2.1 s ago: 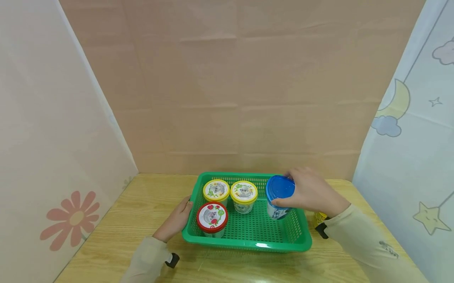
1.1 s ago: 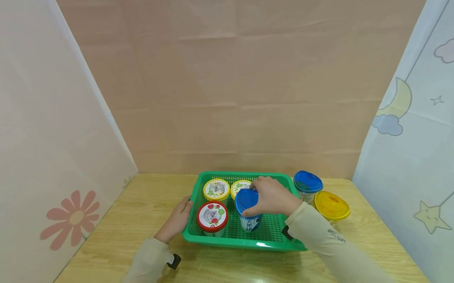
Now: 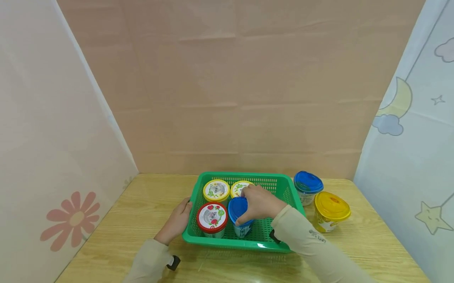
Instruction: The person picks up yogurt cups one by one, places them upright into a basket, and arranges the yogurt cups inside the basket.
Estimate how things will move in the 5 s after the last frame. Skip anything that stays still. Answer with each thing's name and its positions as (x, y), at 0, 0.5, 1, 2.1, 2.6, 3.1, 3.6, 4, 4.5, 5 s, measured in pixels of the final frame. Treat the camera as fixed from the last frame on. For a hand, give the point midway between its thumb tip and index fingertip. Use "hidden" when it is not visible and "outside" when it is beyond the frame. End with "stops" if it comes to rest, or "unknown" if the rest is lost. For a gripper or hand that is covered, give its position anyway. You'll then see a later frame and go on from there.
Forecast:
yogurt cup with yellow triangular lid: (331, 212) (331, 212) (331, 212) (328, 211) (328, 211) (329, 211) (331, 210) (332, 208) (330, 203) (328, 198)
right hand: (241, 213) (240, 212) (267, 195) (332, 203) (335, 205) (336, 206) (339, 206) (340, 203) (337, 199) (335, 194)

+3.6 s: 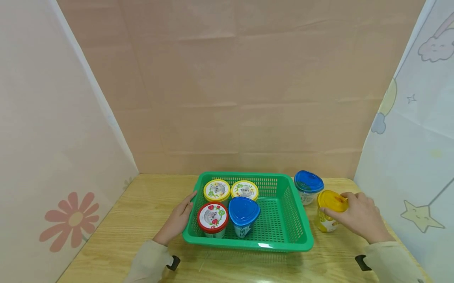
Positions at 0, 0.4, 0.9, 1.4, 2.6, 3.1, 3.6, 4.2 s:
yogurt cup with yellow triangular lid: (331, 211) (332, 208) (330, 204) (328, 199) (309, 180) (291, 175) (280, 180) (274, 188)
right hand: (339, 205) (340, 202) (337, 199) (336, 193) (315, 173) (296, 169) (284, 174) (277, 181)

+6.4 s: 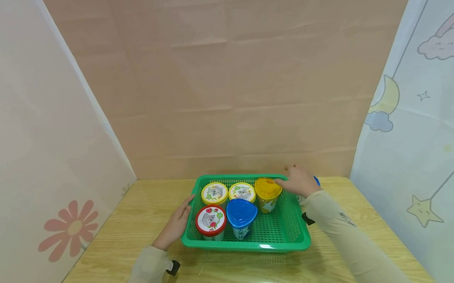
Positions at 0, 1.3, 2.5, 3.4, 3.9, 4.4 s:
right hand: (284, 176) (308, 182) (311, 184) (315, 182) (316, 180) (315, 176)

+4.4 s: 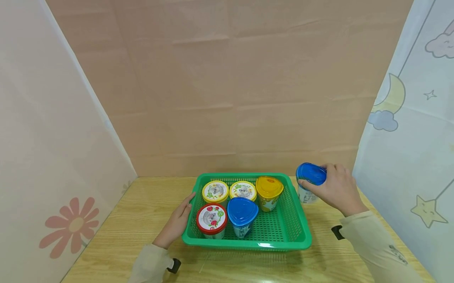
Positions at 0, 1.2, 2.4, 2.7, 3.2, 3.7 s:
yogurt cup with blue triangular lid: (310, 182) (300, 183) (278, 212) (276, 215) (273, 217) (272, 217)
right hand: (317, 176) (309, 177) (282, 208) (280, 210) (278, 213) (277, 216)

